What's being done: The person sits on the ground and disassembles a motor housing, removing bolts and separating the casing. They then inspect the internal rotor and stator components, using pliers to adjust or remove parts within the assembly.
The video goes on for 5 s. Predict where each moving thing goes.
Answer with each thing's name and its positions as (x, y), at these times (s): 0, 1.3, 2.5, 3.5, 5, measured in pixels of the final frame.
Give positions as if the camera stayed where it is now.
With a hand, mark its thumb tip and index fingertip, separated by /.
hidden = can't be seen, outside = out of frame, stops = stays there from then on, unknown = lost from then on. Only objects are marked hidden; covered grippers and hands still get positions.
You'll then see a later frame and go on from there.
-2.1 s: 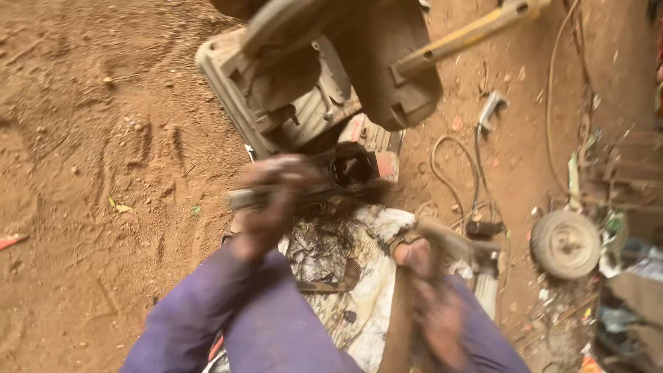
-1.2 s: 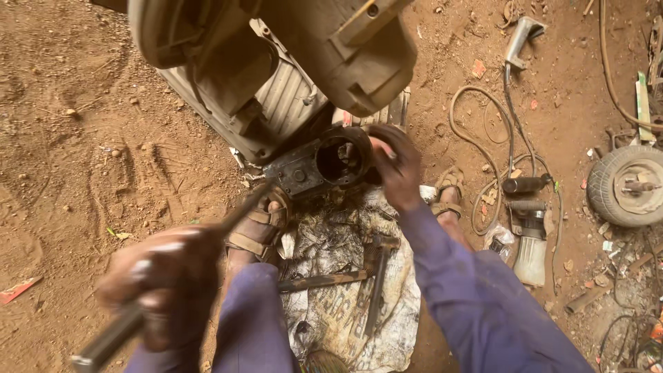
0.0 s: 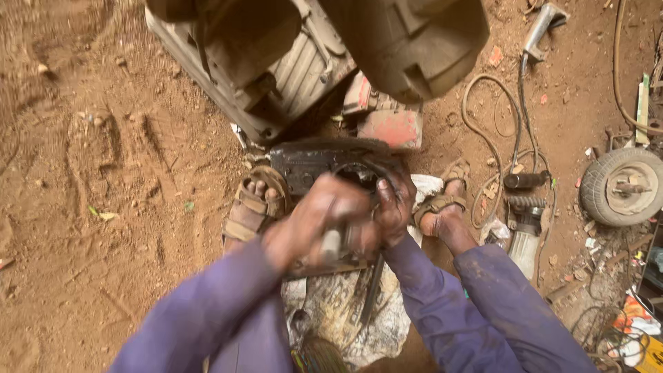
long steel chisel: (337, 223) (368, 209) (289, 263) (358, 232) (333, 278)
dark metal motor housing: (334, 171) (330, 171) (313, 179) (318, 170) (318, 167)
left hand: (378, 234)/(351, 233) (395, 206)/(364, 200) (333, 258)/(311, 253) (378, 267)/(371, 228) (365, 281)/(343, 277)
right hand: (383, 180)/(370, 161) (382, 182)/(376, 165) (391, 170)/(363, 160) (395, 161)/(367, 151) (327, 272)/(320, 269)

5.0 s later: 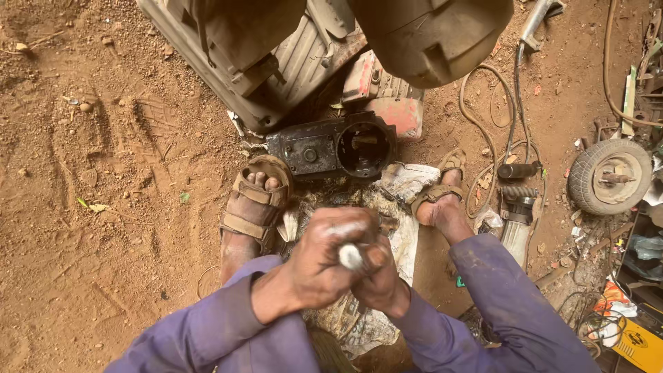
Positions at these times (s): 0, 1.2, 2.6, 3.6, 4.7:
long steel chisel: (351, 255) (285, 220) (177, 214) (187, 225) outside
dark metal motor housing: (331, 147) (331, 147) (336, 150) (306, 168) (299, 162)
left hand: (387, 256)/(360, 255) (340, 189)/(316, 211) (179, 190)/(206, 219) (167, 211)/(193, 242) outside
right hand: (339, 254)/(332, 251) (416, 177)/(424, 155) (380, 172)/(371, 116) (319, 162)/(303, 114) (371, 221)/(370, 213)

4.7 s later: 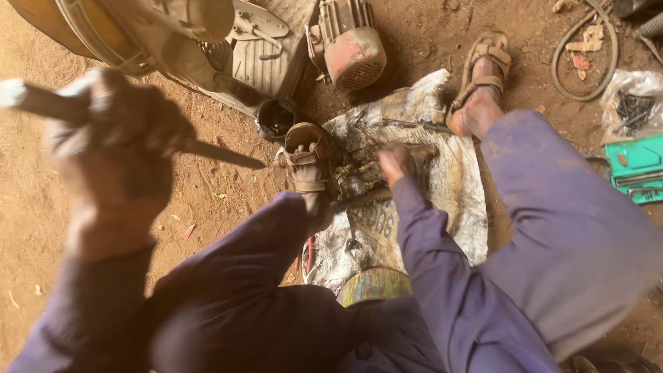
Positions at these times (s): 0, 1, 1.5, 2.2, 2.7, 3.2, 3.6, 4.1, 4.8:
long steel chisel: (129, 128) (246, 107) (261, 125) (287, 100) (277, 102) (273, 102) (284, 106) (274, 94) (269, 109)
metal-handled hammer: (412, 171) (425, 182) (407, 157) (271, 110) (317, 112) (287, 124) (341, 80) (344, 6) (385, 127)
left hand: (117, 97)/(114, 146) (271, 76)/(260, 103) (274, 105)/(273, 119) (303, 101)/(298, 94) (291, 102)/(290, 93) (294, 106)/(293, 95) (297, 103)/(296, 103) (278, 95)/(281, 88) (284, 92)/(282, 108)
right hand: (376, 150)/(381, 145) (417, 182)/(432, 180) (406, 139)/(403, 150) (313, 84)/(309, 73) (379, 83)/(373, 64) (316, 115)/(318, 105) (346, 61)/(340, 62) (401, 29)/(365, 69) (393, 116)/(392, 127)

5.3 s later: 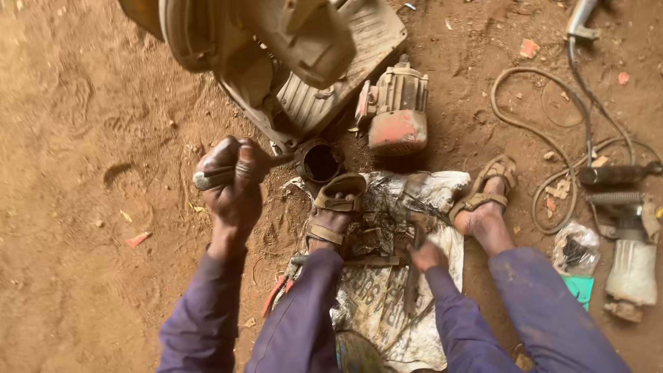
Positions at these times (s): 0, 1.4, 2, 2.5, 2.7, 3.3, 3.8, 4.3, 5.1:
long steel chisel: (238, 171) (449, 222) (492, 261) (443, 258) (418, 271) (410, 330) stops
metal-handled hammer: (415, 259) hidden (392, 264) stops
dark metal motor housing: (326, 172) (335, 186) (366, 217) (343, 198) (336, 204) (387, 235) (432, 234) (438, 240) (452, 348)
left hand: (244, 152)/(254, 174) (327, 157)/(320, 141) (388, 251)/(386, 216) (345, 207)/(333, 178) (297, 194)/(303, 167) (356, 253)/(341, 209) (362, 292)/(368, 256) (375, 283)/(385, 268) (330, 369)/(351, 277)
right hand: (404, 239)/(418, 250) (495, 240)/(462, 235) (550, 249)/(514, 249) (466, 211)/(445, 236) (420, 214)/(412, 219) (429, 238)/(405, 218) (468, 250)/(447, 225) (478, 253)/(459, 231) (559, 364)/(552, 309)

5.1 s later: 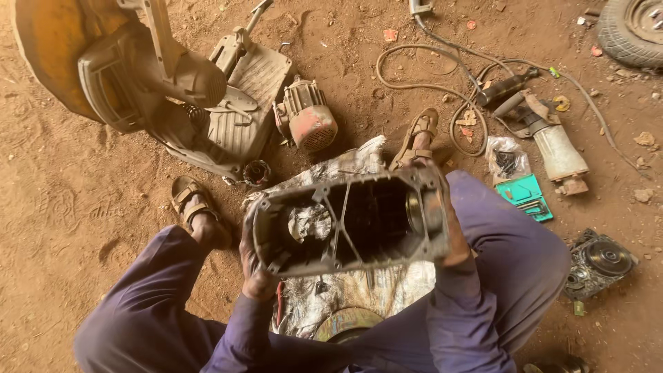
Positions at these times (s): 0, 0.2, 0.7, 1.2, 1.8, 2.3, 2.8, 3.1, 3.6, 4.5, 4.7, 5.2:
dark metal motor housing: (347, 223) (355, 242) (362, 252) (385, 256) (400, 267) (397, 265) (350, 226) (345, 222) (339, 225) (325, 237) (321, 238) (317, 230)
left hand: (265, 273)/(264, 208) (265, 238)/(261, 206) (282, 296)/(265, 218) (289, 344)/(276, 232) (297, 368)/(279, 247) (289, 363)/(280, 241) (299, 229)/(298, 220) (296, 222)/(281, 227) (296, 225)/(302, 230) (303, 255)/(303, 253) (275, 229)/(290, 240) (286, 234)/(280, 245)
right hand: (436, 206)/(424, 176) (440, 201)/(425, 184) (448, 234)/(454, 192) (459, 232)/(460, 185) (460, 235)/(455, 182) (451, 255)/(456, 197) (411, 205)/(403, 176) (399, 197)/(397, 182) (381, 199)/(377, 196) (345, 216)/(374, 199) (340, 217)/(366, 216) (336, 217)/(365, 209)

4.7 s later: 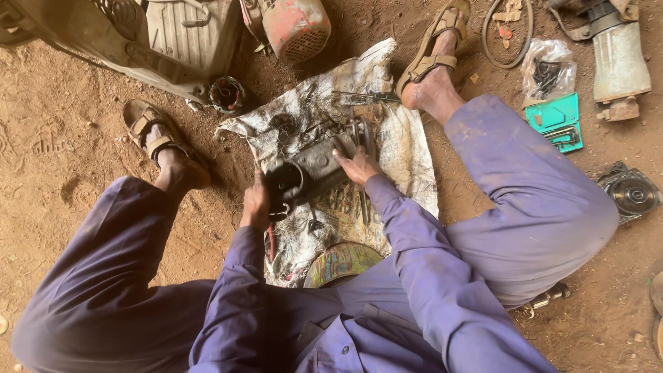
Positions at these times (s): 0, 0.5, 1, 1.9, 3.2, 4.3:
dark metal motor housing: (311, 172) (305, 164) (302, 159) (296, 155) stops
left hand: (256, 164)/(275, 174) (270, 169)/(264, 180) (264, 164)/(254, 177) (265, 148)/(237, 138) (282, 164)/(270, 136) (482, 67)/(503, 12)
right hand: (333, 147)/(364, 144) (328, 149)/(363, 136) (332, 149)/(353, 140) (331, 165)/(328, 138) (326, 180)/(334, 150) (462, 261)/(457, 260)

